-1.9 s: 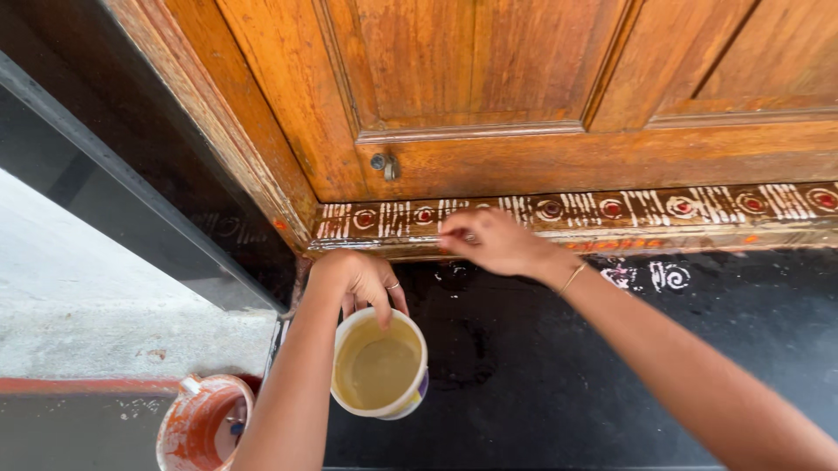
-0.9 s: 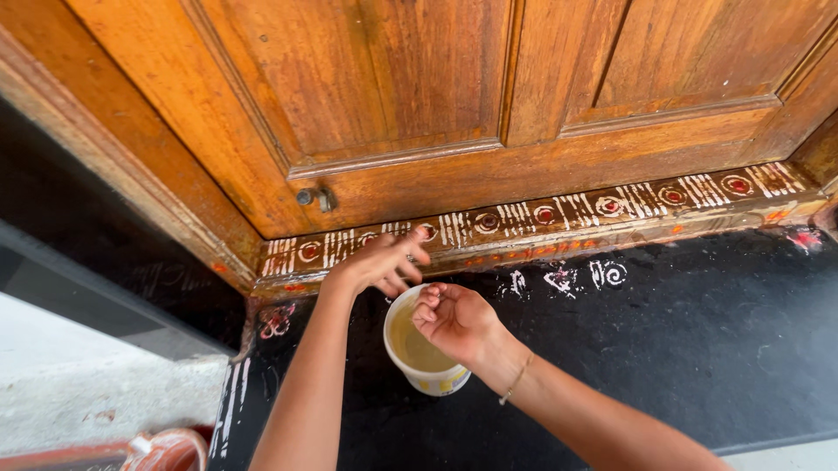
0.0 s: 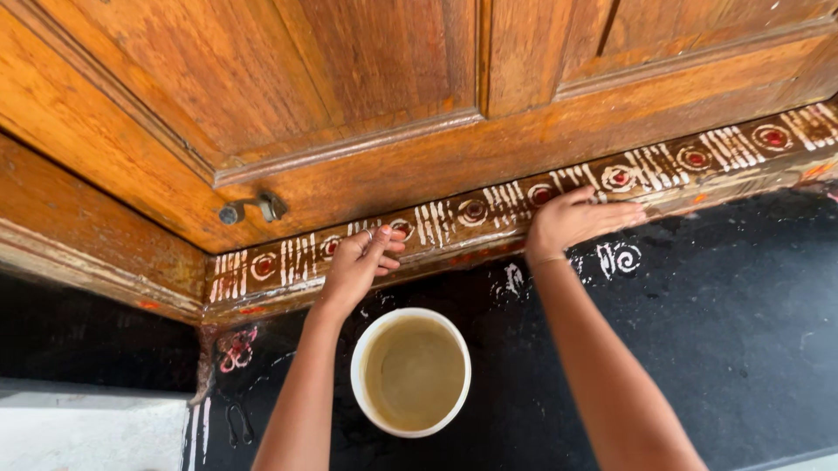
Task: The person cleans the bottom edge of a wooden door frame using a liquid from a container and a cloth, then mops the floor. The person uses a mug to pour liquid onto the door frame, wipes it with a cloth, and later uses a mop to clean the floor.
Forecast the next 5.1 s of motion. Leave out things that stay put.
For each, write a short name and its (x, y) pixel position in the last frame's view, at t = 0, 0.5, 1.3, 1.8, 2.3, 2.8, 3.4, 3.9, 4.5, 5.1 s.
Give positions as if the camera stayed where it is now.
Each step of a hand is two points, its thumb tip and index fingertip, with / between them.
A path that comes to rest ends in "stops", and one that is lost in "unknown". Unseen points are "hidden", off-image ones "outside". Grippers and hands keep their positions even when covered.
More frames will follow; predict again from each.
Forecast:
left hand: (384, 228)/(400, 237) (381, 232)/(396, 239) (392, 249)/(401, 259) (392, 261)/(394, 267) (392, 260)/(393, 262) (397, 262)/(398, 263) (401, 263)/(403, 265) (423, 243)/(425, 245) (604, 243)/(586, 246) (458, 275)/(433, 254)
right hand: (590, 185)/(639, 204) (445, 242)/(456, 244) (393, 396)/(394, 389) (388, 257)/(412, 271) (464, 236)/(463, 240) (367, 433)/(386, 429) (388, 325)/(387, 331) (430, 285)/(444, 295) (626, 172)/(671, 174) (558, 211)/(600, 224)

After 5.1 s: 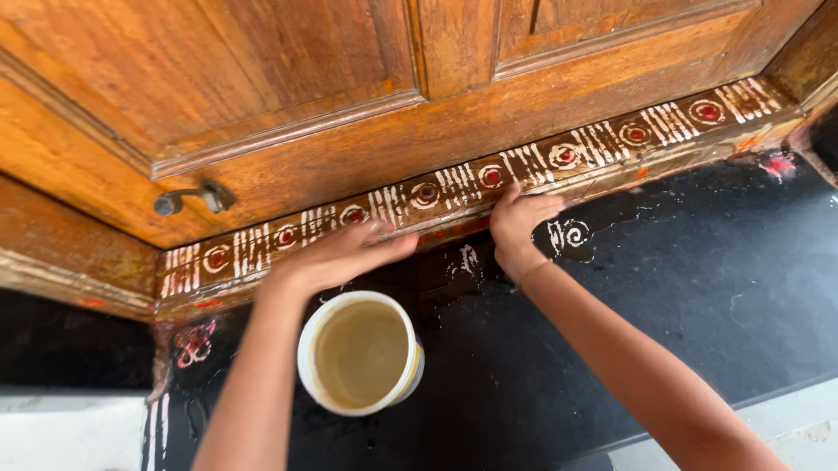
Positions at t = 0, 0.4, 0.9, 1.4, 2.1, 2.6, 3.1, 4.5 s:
white plastic tub: (360, 353) (371, 352) (478, 316) (591, 255) (610, 243) stops
left hand: (411, 252)/(391, 233) (367, 307)/(363, 300) (461, 253)/(469, 262) (569, 199)/(561, 199) (597, 150)/(591, 143) (598, 174)/(593, 151) (595, 175)/(590, 146) (586, 178)/(585, 153)
right hand: (520, 184)/(561, 195) (418, 239)/(404, 243) (465, 243)/(470, 246) (576, 211)/(575, 206) (733, 119)/(722, 107) (728, 113)/(774, 135) (682, 180)/(657, 180) (581, 275)/(585, 281)

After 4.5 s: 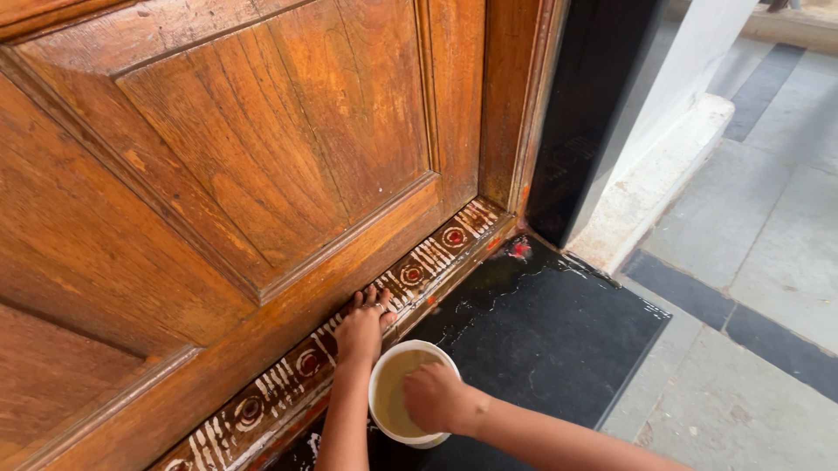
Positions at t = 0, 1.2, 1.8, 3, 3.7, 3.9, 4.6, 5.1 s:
white plastic tub: (409, 392) (409, 392) (409, 392) (409, 392) (409, 392) (409, 392) (420, 397) (403, 457)
left hand: (394, 313)/(387, 290) (394, 313)/(384, 288) (396, 327)/(384, 283) (397, 324)/(383, 288) (395, 321)/(383, 280) (398, 318)/(382, 282) (394, 384)/(375, 373) (350, 443)/(348, 440)
right hand: (416, 408)/(424, 408) (504, 167)/(506, 162) (408, 380)/(405, 383) (414, 371)/(405, 367) (461, 169)/(477, 156) (431, 252)/(421, 252) (415, 359)/(418, 331) (408, 406)/(413, 398)

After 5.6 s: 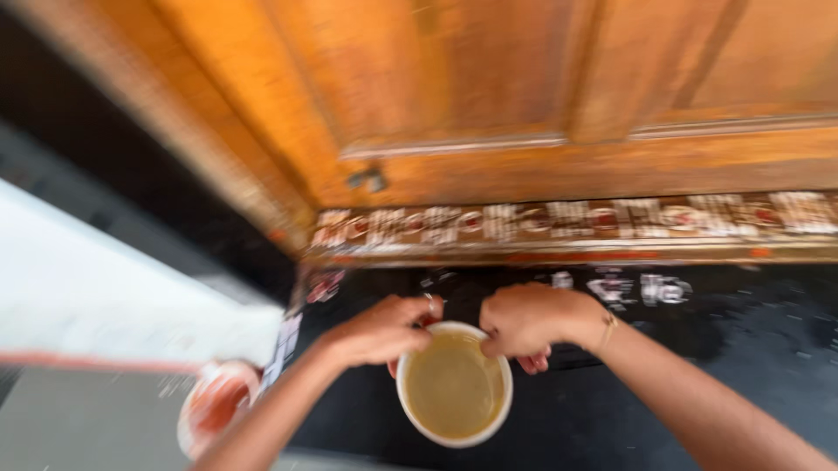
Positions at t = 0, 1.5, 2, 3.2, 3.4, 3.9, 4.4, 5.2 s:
white plastic tub: (453, 385) outside outside outside outside hidden hidden hidden
steel twin-cup holder of red and yellow powder: hidden (248, 413) (239, 418) (293, 302) (321, 284) (340, 278) (347, 290) (388, 280)
left hand: (428, 341)/(433, 333) outside (166, 423)/(157, 410) (259, 265)/(311, 279) (287, 246)/(335, 261) (299, 256)/(345, 261) (309, 266)/(352, 273) (352, 246)/(392, 259)
right hand: (488, 347)/(523, 359) (244, 399)/(245, 392) (239, 398)/(242, 397) (322, 299)/(302, 287) (352, 282)/(334, 264) (384, 237)/(366, 218) (392, 237)/(369, 224) (484, 238)/(470, 223)

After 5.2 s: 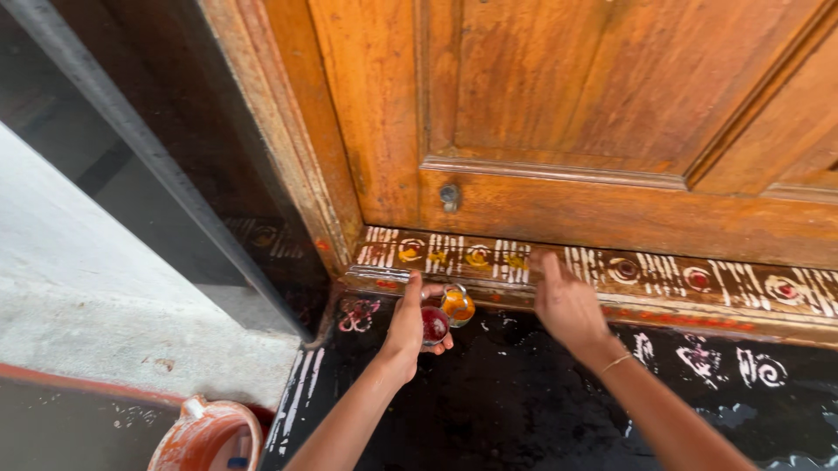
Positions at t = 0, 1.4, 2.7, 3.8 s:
steel twin-cup holder of red and yellow powder: (444, 314) (558, 270) (724, 309) (752, 313)
left hand: (412, 272)/(446, 291) (527, 227)/(558, 254) (718, 247)/(742, 292) (737, 259)/(760, 298)
right hand: (549, 281)/(537, 263) (649, 281)/(645, 265) (800, 340)/(808, 312) outside

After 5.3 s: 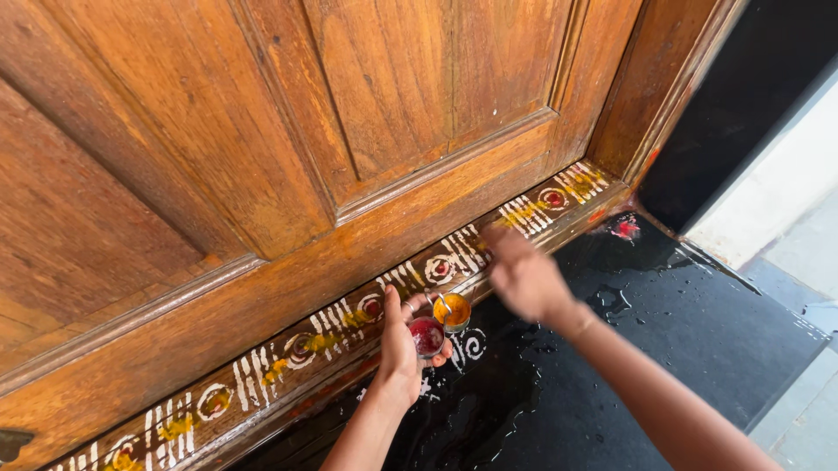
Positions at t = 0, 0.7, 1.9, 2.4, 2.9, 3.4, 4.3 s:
steel twin-cup holder of red and yellow powder: (439, 323) (431, 318) (432, 318) (456, 283) (474, 278) (486, 287) (486, 246)
left hand: (387, 287)/(440, 298) (378, 282)/(437, 291) (381, 284)/(437, 289) (410, 264)/(450, 265) (428, 250)/(469, 257) (441, 255)/(480, 263) (442, 224)/(476, 228)
right hand: (503, 258)/(494, 229) (526, 233)/(526, 205) (576, 202)/(579, 170) (577, 194)/(578, 167) (581, 191)/(590, 176) (576, 175)/(587, 163) (499, 261)/(491, 233)

